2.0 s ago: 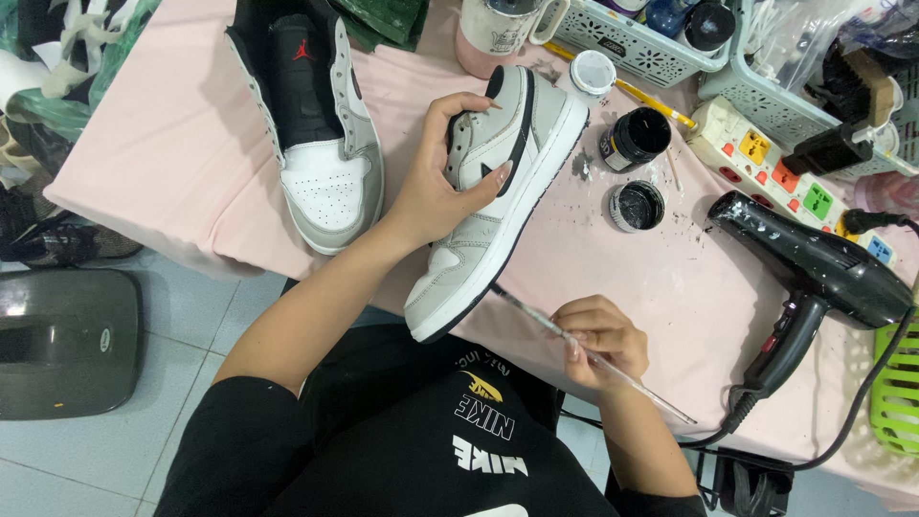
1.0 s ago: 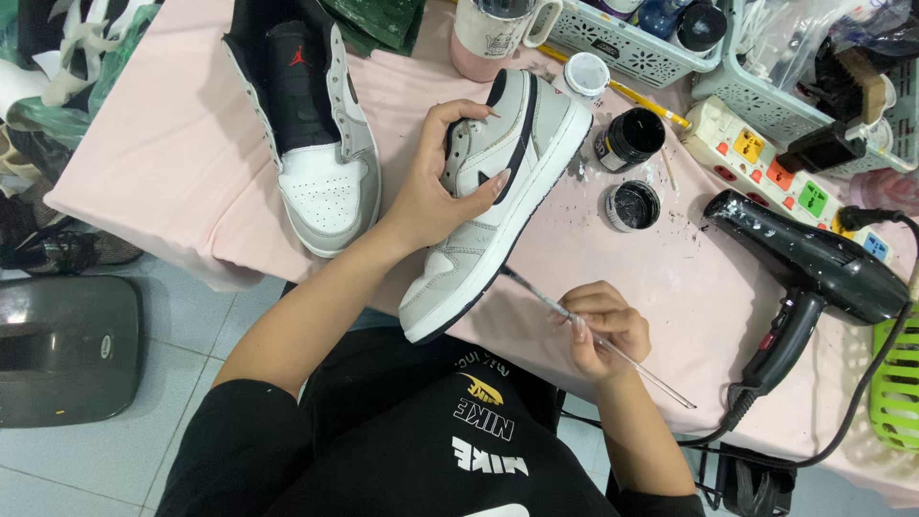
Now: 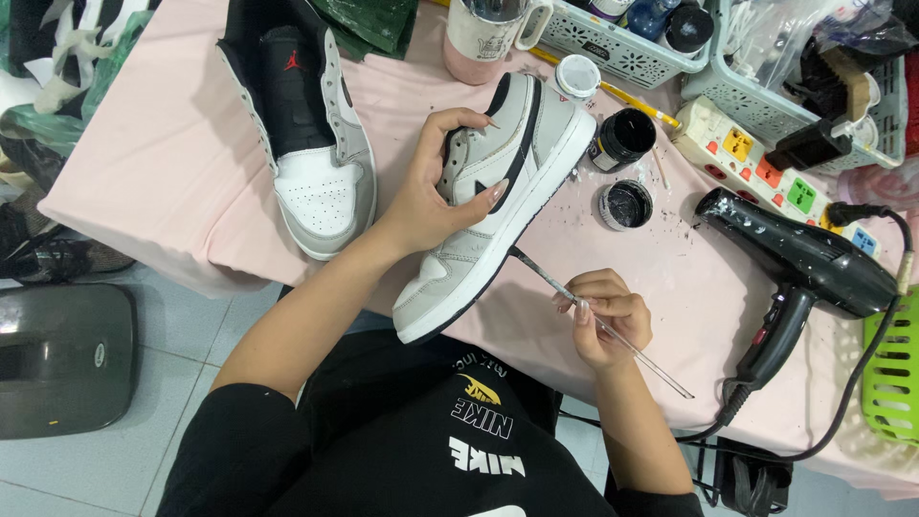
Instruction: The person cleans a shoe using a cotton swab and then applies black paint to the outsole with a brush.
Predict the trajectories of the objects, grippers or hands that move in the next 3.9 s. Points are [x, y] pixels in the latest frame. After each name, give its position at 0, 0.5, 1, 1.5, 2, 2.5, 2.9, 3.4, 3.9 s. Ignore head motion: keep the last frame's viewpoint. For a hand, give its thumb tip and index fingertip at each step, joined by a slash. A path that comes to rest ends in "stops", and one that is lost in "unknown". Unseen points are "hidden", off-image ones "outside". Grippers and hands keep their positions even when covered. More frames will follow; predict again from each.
thin paintbrush: [600, 323] [604, 319] [606, 316] [599, 331] [634, 312] [630, 308] [619, 307] stops
right hand: [580, 299]/[596, 304] [584, 294]/[601, 299] [586, 287]/[605, 295] [578, 310]/[592, 312] [619, 287]/[630, 296] [609, 283]/[632, 287] [596, 282]/[617, 288] [589, 289]/[609, 293] [589, 288]/[611, 290]

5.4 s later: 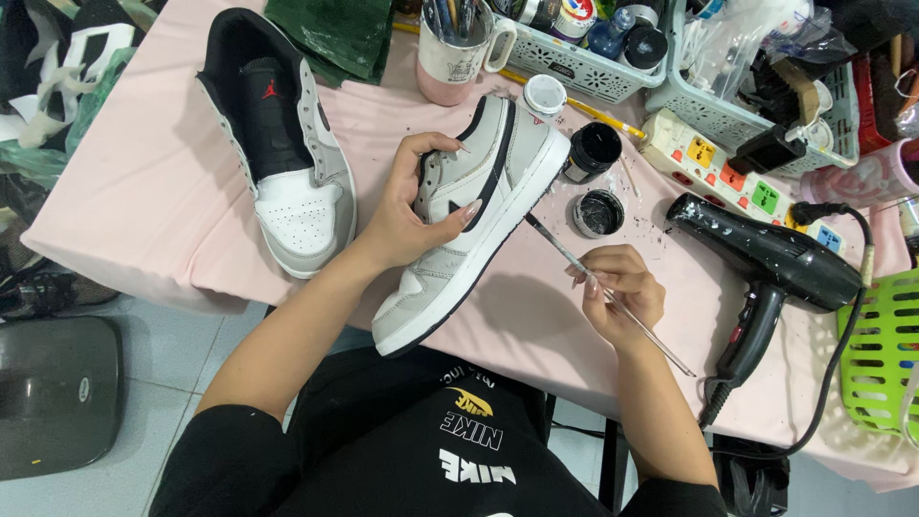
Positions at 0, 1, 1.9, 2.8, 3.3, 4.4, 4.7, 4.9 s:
grey and white sneaker: [471, 224] [471, 225] [499, 211] stops
thin paintbrush: [609, 294] [691, 267] [663, 224] [642, 283] [630, 279] [627, 278] [624, 283] [619, 287]
left hand: [469, 212]/[451, 146] [466, 210]/[451, 146] [515, 183]/[509, 122] [504, 192]/[498, 134] stops
right hand: [588, 271]/[607, 275] [684, 249]/[688, 255] [628, 211]/[637, 215] [618, 260]/[642, 265] [599, 260]/[625, 261] [600, 259]/[622, 260] [595, 265]/[619, 265] [592, 269]/[614, 268]

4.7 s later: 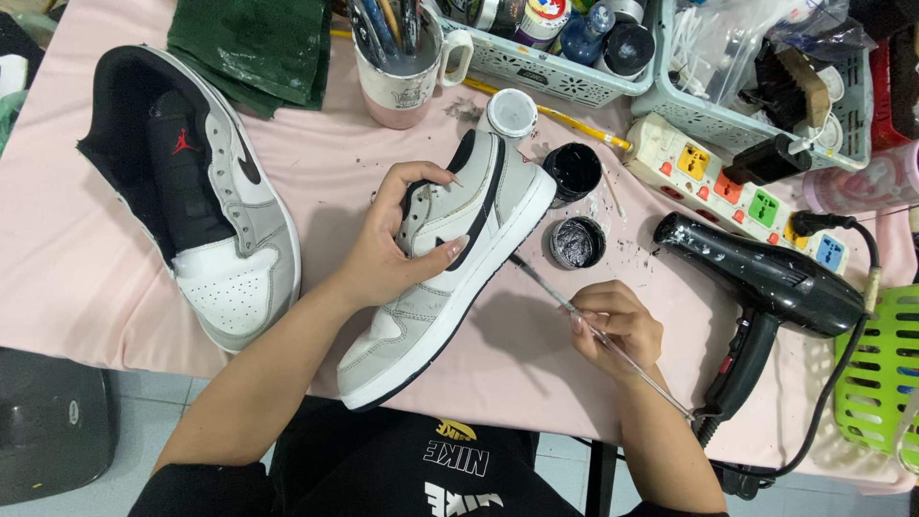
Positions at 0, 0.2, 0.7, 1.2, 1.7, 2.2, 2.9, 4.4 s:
thin paintbrush: [602, 337] [595, 342] [594, 342] [596, 341] [594, 341] [588, 345] [587, 351] [662, 262]
right hand: [571, 313]/[596, 317] [567, 317]/[591, 322] [562, 318]/[588, 324] [563, 316]/[591, 322] [562, 320]/[586, 325] [559, 322]/[585, 328] [555, 325]/[581, 332] [626, 237]/[637, 245]

